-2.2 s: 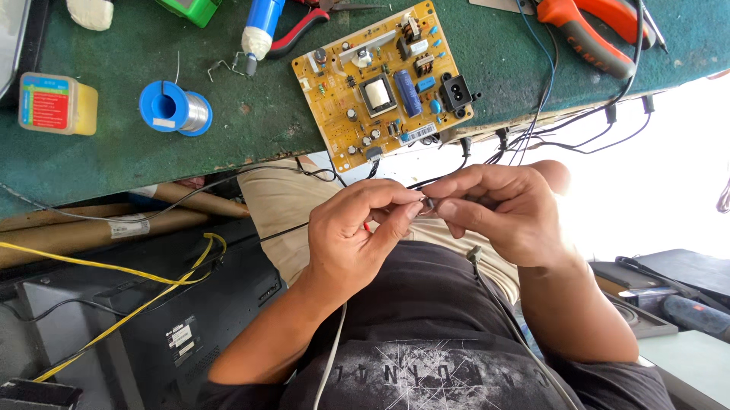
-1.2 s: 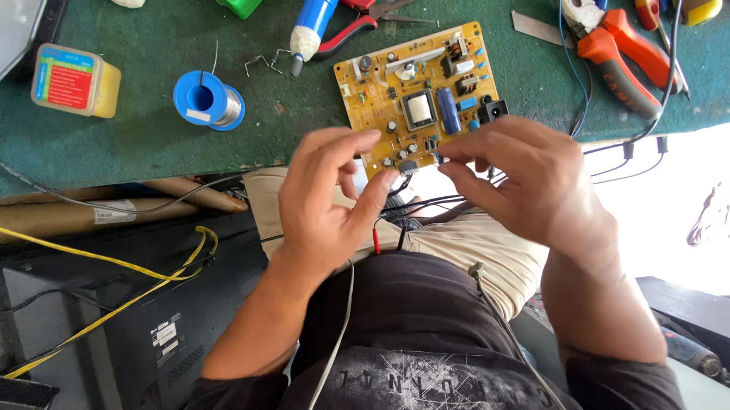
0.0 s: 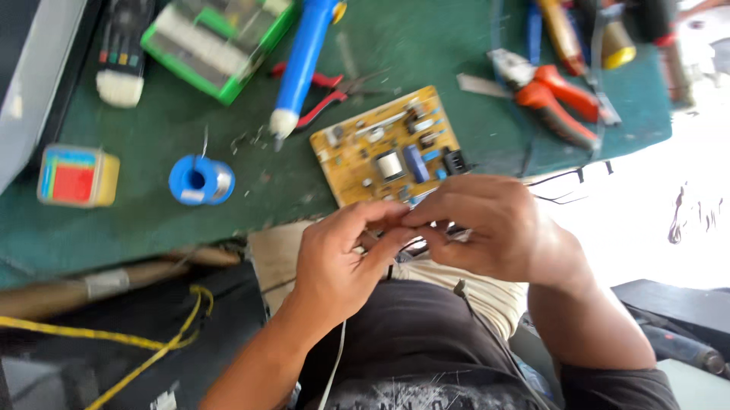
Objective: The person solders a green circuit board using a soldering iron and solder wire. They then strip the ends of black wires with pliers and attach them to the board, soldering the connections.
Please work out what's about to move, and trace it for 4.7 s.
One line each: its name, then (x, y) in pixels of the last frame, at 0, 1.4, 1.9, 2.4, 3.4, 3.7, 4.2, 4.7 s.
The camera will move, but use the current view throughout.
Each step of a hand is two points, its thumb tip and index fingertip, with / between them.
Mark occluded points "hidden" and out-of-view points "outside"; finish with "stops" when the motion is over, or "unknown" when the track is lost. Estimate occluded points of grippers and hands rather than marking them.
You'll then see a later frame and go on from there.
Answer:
small black diode with wire leads: hidden (415, 203) (454, 214) (451, 221) (460, 244) (461, 268) (446, 277) (446, 249)
orange-handled combination pliers: (547, 92) (613, 180) (484, 278) (481, 282) (484, 294) (487, 307) (491, 306) (497, 302)
left hand: (406, 233)/(405, 210) (409, 216)/(409, 197) (439, 220)/(435, 208) (446, 233)/(435, 214) (450, 258)/(449, 248) (449, 276)/(454, 263) (430, 283)/(437, 273) (436, 262)/(431, 255)
right hand: (423, 226)/(407, 223) (664, 204)/(573, 146) (511, 315)/(490, 329) (499, 310)/(490, 329) (498, 320)/(452, 316) (503, 332)/(476, 351) (507, 333)/(481, 339) (519, 334)/(482, 345)

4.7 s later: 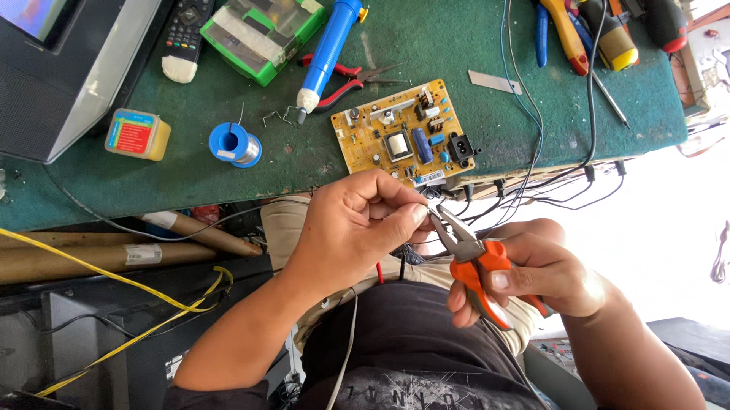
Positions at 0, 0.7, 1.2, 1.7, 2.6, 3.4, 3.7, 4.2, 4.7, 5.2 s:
small black diode with wire leads: (431, 206) (434, 205) (437, 196) (446, 182) (453, 183) (450, 214) (449, 217) (449, 208) (418, 177) (407, 205)
orange-handled combination pliers: (479, 263) (481, 259) (483, 256) (478, 250) (485, 250) (488, 279) (487, 277) (486, 272) (538, 140) (529, 84)
left hand: (421, 215)/(419, 212) (423, 210)/(419, 208) (424, 203)/(421, 200) (434, 189)/(423, 195) (441, 196)/(445, 179) (440, 207)/(446, 207) (442, 211)/(447, 209) (439, 203)/(445, 202) (398, 182)/(413, 173) (394, 200)/(388, 182)
right hand: (490, 282)/(462, 302) (493, 280)/(466, 300) (492, 272)/(470, 292) (488, 262)/(463, 287) (497, 265)/(464, 282) (503, 300)/(477, 321) (502, 294)/(502, 318) (506, 288)/(492, 316) (525, 165)/(556, 172) (413, 215)/(413, 194)

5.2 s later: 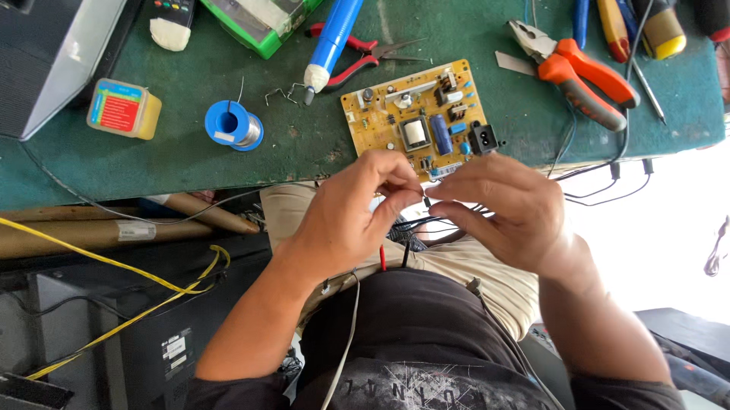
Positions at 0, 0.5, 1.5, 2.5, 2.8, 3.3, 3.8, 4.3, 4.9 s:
small black diode with wire leads: (427, 200) (423, 169) (411, 162) (411, 161) (413, 161) (414, 160) (415, 162) (427, 173) (462, 208)
left hand: (412, 194)/(406, 174) (396, 159)/(386, 118) (372, 151)/(366, 132) (388, 184)/(374, 143) (388, 184)/(372, 145) (393, 196)/(376, 143) (393, 194)/(377, 143) (394, 205)/(378, 139) (460, 211)/(456, 177)
right hand: (433, 212)/(435, 189) (422, 183)/(431, 165) (412, 170)/(408, 151) (413, 167)/(410, 155) (416, 172)/(411, 154) (409, 172)/(410, 150) (409, 169)/(411, 153) (433, 177)/(430, 162) (463, 215)/(467, 180)

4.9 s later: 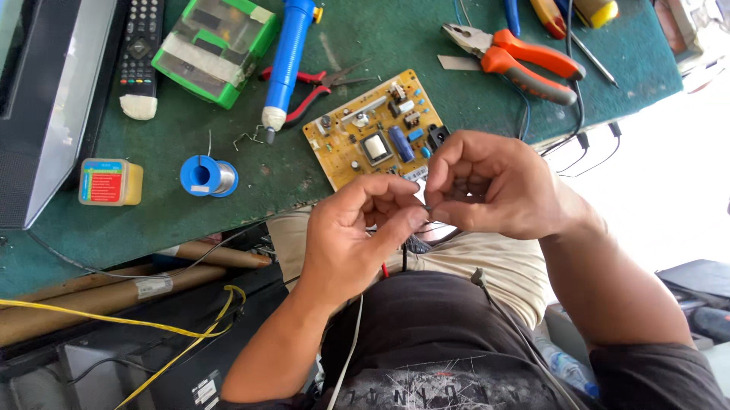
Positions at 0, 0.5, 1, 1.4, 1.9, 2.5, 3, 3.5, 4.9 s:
small black diode with wire leads: (428, 213) (446, 211) (377, 206) (346, 223) (373, 208) (420, 216) (433, 210) (430, 212) (443, 210)
snap-off cutter blade: (459, 63) (459, 63) (444, 52) (463, 104) (488, 120) (476, 157) (464, 192) (443, 211) (458, 205)
left hand: (424, 217)/(414, 186) (442, 220)/(437, 205) (366, 212)/(367, 200) (336, 226)/(337, 214) (368, 219)/(364, 205) (414, 227)/(409, 214) (430, 223)/(416, 208) (428, 220)/(415, 207) (438, 219)/(432, 205)
right hand: (431, 219)/(428, 186) (450, 218)/(450, 208) (472, 73)/(462, 49) (472, 112)/(465, 98) (494, 155)/(485, 142) (535, 156)/(524, 164) (481, 204)/(483, 194) (471, 215)/(467, 212) (481, 203)/(482, 209)

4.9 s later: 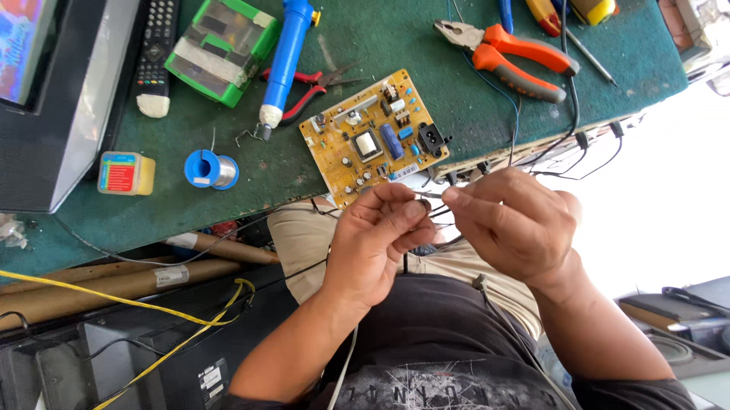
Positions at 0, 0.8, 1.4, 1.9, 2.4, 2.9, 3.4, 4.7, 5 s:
small black diode with wire leads: (423, 202) (423, 208) (422, 204) (422, 217) (425, 221) (423, 218) (427, 218) (432, 214) (428, 208)
snap-off cutter blade: (432, 195) (434, 205) (438, 198) (450, 205) (451, 180) (439, 187) (460, 186) (454, 183) (453, 189)
left hand: (417, 210)/(413, 197) (410, 210)/(415, 200) (410, 213)/(415, 204) (411, 218)/(416, 208) (413, 221)/(417, 211) (413, 219)/(417, 208) (416, 220)/(420, 209) (431, 224)/(408, 232) (429, 223)/(408, 238)
right hand: (452, 193)/(451, 198) (457, 206)/(451, 208) (457, 204)/(457, 210) (460, 208)/(462, 210) (461, 192)/(466, 193) (454, 198)/(464, 199) (468, 201)/(466, 199) (470, 195)/(478, 198) (466, 201)/(474, 201)

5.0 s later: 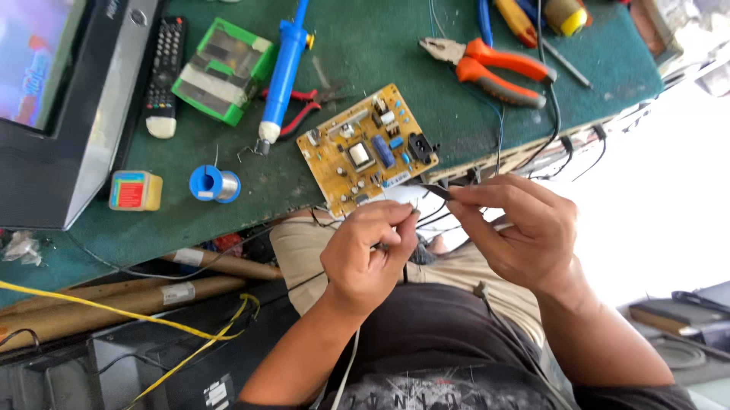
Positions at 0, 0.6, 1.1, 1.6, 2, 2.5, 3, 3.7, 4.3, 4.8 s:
small black diode with wire leads: (415, 210) (412, 205) (398, 199) (405, 196) (407, 193) (409, 191) (414, 192) (414, 193) hidden hidden
snap-off cutter blade: (438, 191) (455, 172) (430, 205) (419, 198) (431, 191) (431, 185) (428, 189) (426, 194) (494, 162) (476, 196)
left hand: (417, 224)/(398, 239) (409, 215)/(395, 212) (394, 203)/(389, 197) (408, 210)/(399, 204) (406, 203)/(396, 197) (409, 200)/(399, 195) (416, 202)/(409, 201) (417, 214)/(415, 202) (417, 238)/(416, 225) (424, 246)/(425, 233)
right hand: (452, 202)/(458, 202) (469, 183)/(473, 175) (442, 211)/(446, 207) (444, 206)/(430, 207) (447, 196)/(438, 202) (457, 186)/(443, 196) (459, 199)/(457, 196) (450, 197)/(440, 198) (488, 185)/(496, 167) (453, 217)/(468, 190)

